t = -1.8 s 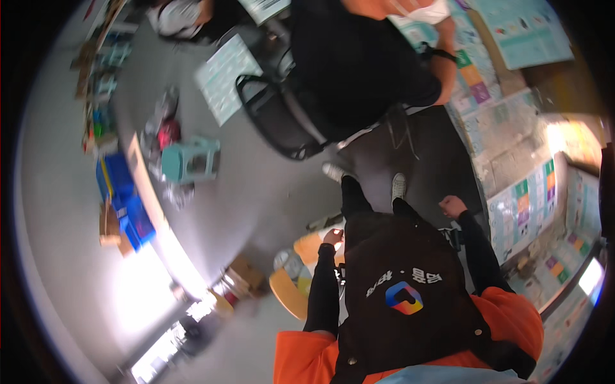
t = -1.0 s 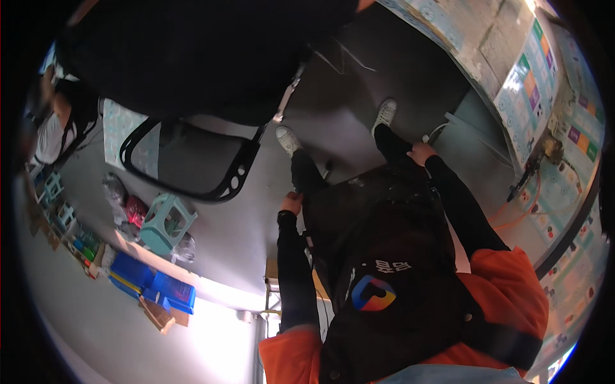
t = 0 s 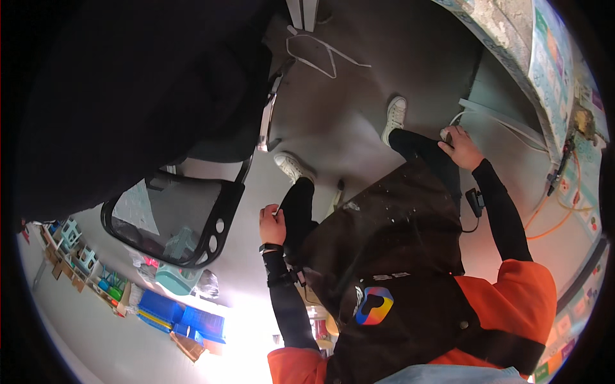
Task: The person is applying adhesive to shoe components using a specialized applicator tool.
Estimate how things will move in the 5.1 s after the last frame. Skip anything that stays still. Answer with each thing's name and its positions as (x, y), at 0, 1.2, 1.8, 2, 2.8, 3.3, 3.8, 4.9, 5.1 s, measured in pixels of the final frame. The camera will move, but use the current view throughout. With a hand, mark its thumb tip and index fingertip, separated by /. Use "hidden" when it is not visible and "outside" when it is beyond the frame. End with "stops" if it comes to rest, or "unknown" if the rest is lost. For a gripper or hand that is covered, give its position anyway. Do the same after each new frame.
left hand: (280, 211)/(276, 206) (274, 189)/(263, 182) (271, 174)/(266, 171) (269, 174)/(266, 170) unknown
right hand: (442, 143)/(447, 134) (407, 142)/(415, 124) (408, 140)/(416, 124) (407, 139)/(416, 124) (408, 135)/(417, 123) (409, 128)/(419, 114) (413, 124)/(421, 111) (401, 134)/(410, 115) (402, 133)/(410, 114)

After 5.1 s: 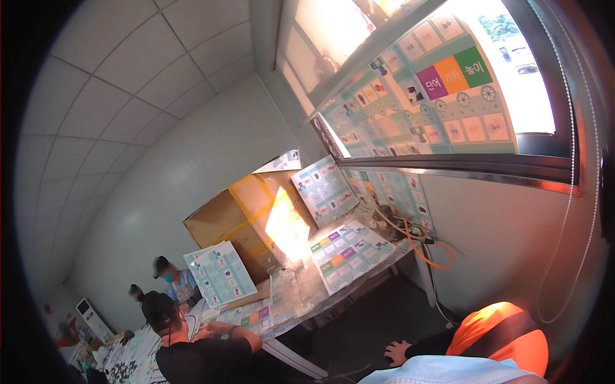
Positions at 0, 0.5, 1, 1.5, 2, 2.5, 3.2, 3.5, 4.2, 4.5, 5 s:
left hand: (341, 372)/(333, 369) (338, 369)/(331, 367) (338, 362)/(330, 360) (334, 358)/(325, 359) outside outside outside stops

